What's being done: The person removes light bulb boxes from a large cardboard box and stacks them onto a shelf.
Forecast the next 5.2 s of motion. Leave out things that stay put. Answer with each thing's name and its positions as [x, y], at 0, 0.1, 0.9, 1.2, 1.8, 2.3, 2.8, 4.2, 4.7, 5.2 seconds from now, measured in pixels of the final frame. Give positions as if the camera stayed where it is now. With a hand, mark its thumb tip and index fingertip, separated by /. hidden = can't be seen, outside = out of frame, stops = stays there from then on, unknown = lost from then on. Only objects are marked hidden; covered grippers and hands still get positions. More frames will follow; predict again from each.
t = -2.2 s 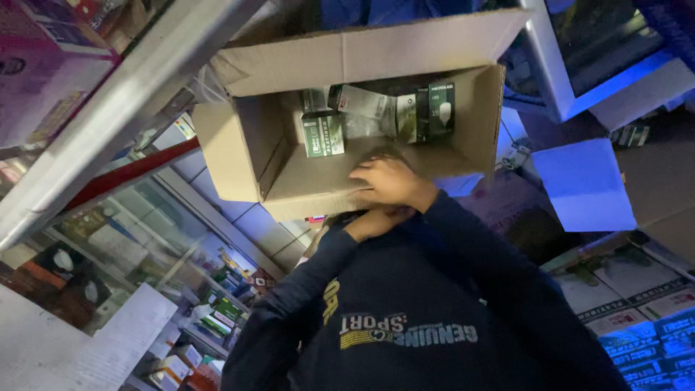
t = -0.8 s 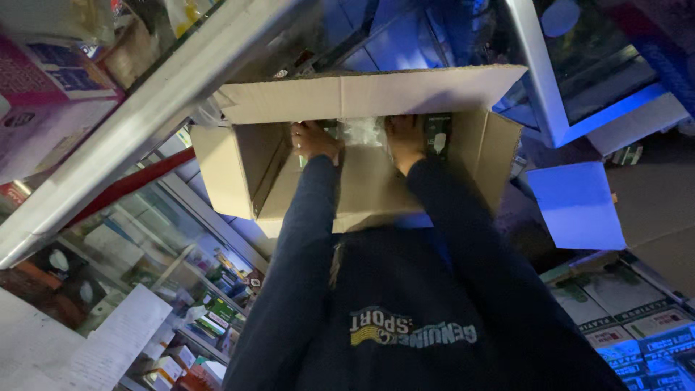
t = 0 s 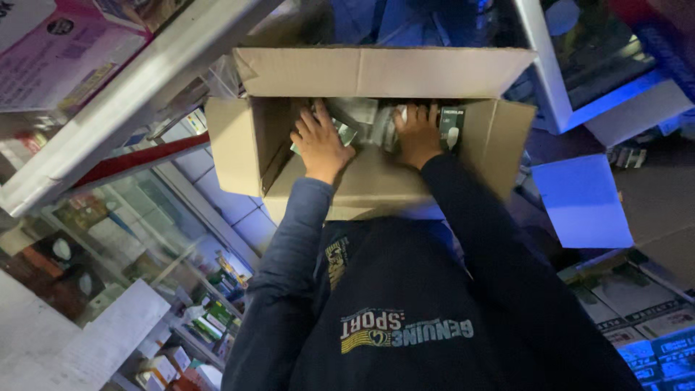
green and white LED bulb box: [329, 134] hidden [397, 187] [468, 194] outside outside outside outside outside outside
large Platinum 40W bulb box: [402, 127] [393, 126] [457, 178] [621, 269] outside outside outside outside outside outside
left hand: [350, 149]/[315, 100] [356, 150]/[322, 102] [377, 180]/[358, 122] [431, 225]/[447, 158] [686, 390]/outside outside outside outside outside outside
right hand: [401, 150]/[398, 110] [395, 157]/[389, 112] [419, 197]/[470, 147] [493, 259]/[592, 227] outside outside outside outside outside outside

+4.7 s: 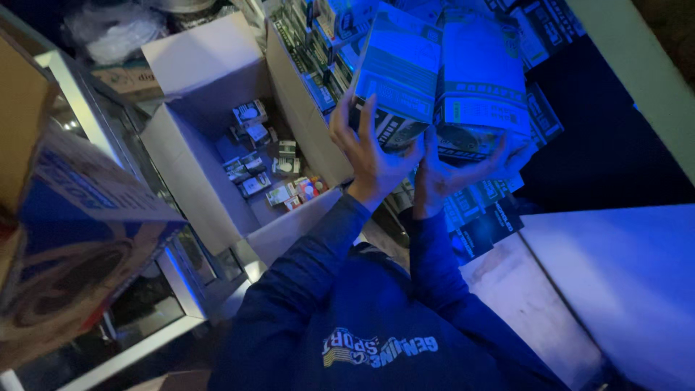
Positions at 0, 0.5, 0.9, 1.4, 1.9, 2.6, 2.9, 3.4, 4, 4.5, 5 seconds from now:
green and white LED bulb box: [395, 74] [402, 80] [409, 78] [409, 83] [421, 106] [448, 120] [464, 107] [471, 118] [483, 114] [488, 121] [484, 135]
large Platinum 40W bulb box: [482, 85] [493, 104] [491, 105] [496, 108] [519, 131] [553, 130] [545, 101] [570, 67] [572, 69] [574, 55] [576, 86]
left hand: [417, 131]/[370, 96] [415, 131]/[369, 95] [416, 133]/[369, 96] [412, 141]/[368, 100] [422, 161]/[382, 118] [442, 175]/[406, 125] [455, 165]/[420, 115] [461, 164]/[439, 110] [468, 164]/[446, 108] [477, 172]/[456, 119] [483, 176]/[457, 121]
right hand: [430, 128]/[511, 132] [423, 135]/[502, 150] [409, 156]/[492, 162] [498, 182]/[471, 166] [495, 196]/[485, 177] [536, 189]/[520, 168] [525, 155]/[516, 139] [541, 122]/[532, 110] [586, 136]/[574, 128] [540, 124]/[556, 122] [503, 154]/[515, 141]

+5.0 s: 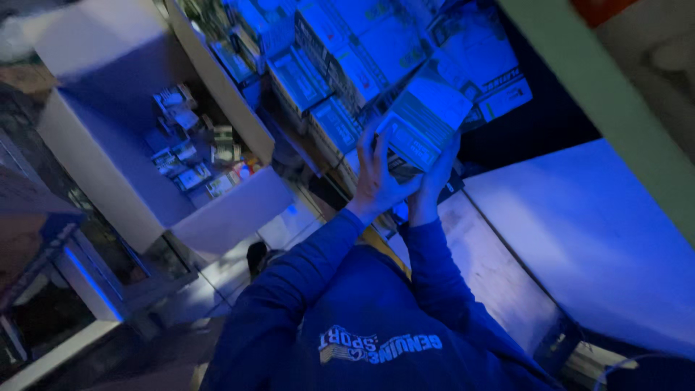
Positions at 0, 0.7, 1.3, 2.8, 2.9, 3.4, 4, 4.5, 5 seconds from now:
green and white LED bulb box: [421, 123] [416, 110] [411, 108] [458, 157] stops
left hand: [422, 173]/[385, 126] [403, 155]/[383, 110] [407, 159]/[393, 117] [376, 223]/[364, 198] [365, 250]/[357, 226] [257, 366]/[240, 349] outside outside [174, 332]/[150, 327]
right hand: [441, 141]/[451, 125] [426, 147]/[435, 126] [428, 129]/[418, 119] [386, 221]/[392, 202] [370, 239]/[373, 221] [266, 348]/[257, 334] outside outside [158, 327]/[129, 319]

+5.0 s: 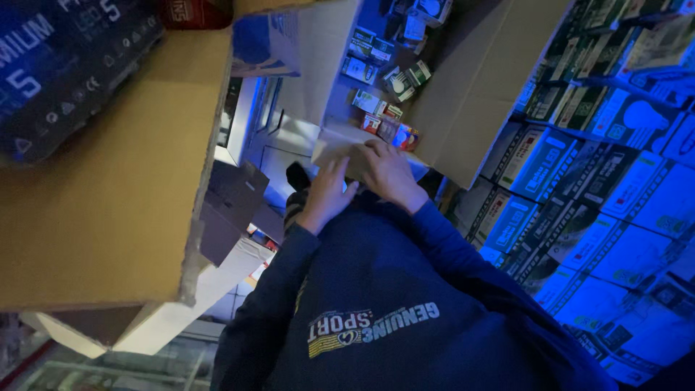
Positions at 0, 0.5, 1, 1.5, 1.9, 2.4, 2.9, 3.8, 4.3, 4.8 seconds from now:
small green box with white bulb picture: [133, 206] [133, 206] [133, 206] hidden hidden hidden hidden hidden hidden [126, 224]
left hand: [356, 185]/[345, 157] [311, 177]/[298, 150] [108, 208]/[91, 191] [82, 219]/[65, 220] [60, 196]/[66, 199] [50, 189]/[58, 191] [47, 187]/[55, 189] [51, 187]/[56, 187] [49, 183]/[54, 183] [44, 212]/[65, 205]
right hand: [365, 176]/[360, 145] [300, 167]/[283, 143] [131, 199]/[106, 182] [53, 239]/[40, 216] [97, 196]/[102, 175] [87, 178]/[89, 161] [108, 184]/[117, 170] [108, 189]/[118, 177] [61, 218]/[60, 194] [57, 214]/[51, 181]

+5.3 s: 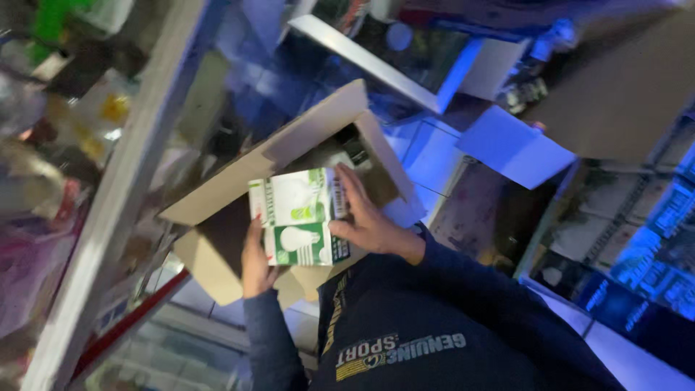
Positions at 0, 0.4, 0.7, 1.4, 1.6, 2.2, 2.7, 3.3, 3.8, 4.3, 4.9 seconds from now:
white Platinum 20W bulb box: [298, 197] [511, 227] outside outside outside outside outside outside outside outside outside
small green box with white bulb picture: [301, 244] [485, 288] outside outside outside outside outside outside outside outside outside
left hand: [255, 223]/[270, 212] [420, 253]/[406, 214] outside/[642, 241] outside outside outside outside outside outside outside outside
right hand: [331, 226]/[341, 167] [546, 268]/[551, 190] outside outside outside outside outside outside outside outside outside

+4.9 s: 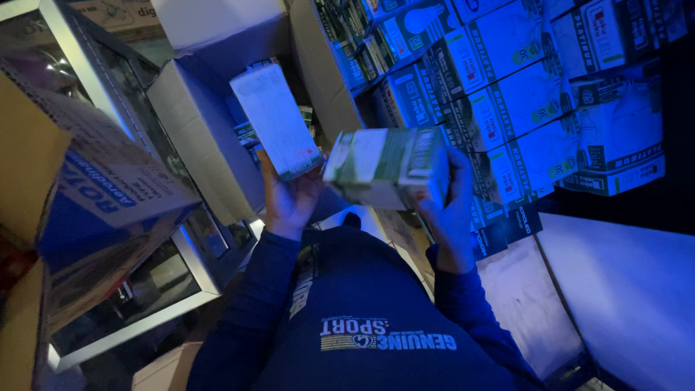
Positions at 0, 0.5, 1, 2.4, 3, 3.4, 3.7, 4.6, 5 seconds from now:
white Platinum 20W bulb box: [387, 167] [399, 126] [419, 65] outside outside outside outside outside outside
small green box with white bulb picture: [276, 119] [293, 125] [294, 126] [340, 70] [354, 61] [352, 37] [356, 37] outside outside
left hand: [258, 154]/[298, 140] [280, 162]/[297, 143] [283, 160]/[297, 142] [326, 107]/[316, 76] [336, 110]/[325, 78] [331, 83]/[321, 57] [334, 79]/[322, 52] [369, 25]/[351, 7] [382, 7]/outside
right hand: [418, 202]/[444, 146] [421, 168]/[396, 155] [425, 117]/[391, 100] [362, 104]/[367, 48] [362, 103]/[378, 66] [439, 22]/[422, 16] outside [468, 51]/[454, 39] [432, 62]/[430, 47]

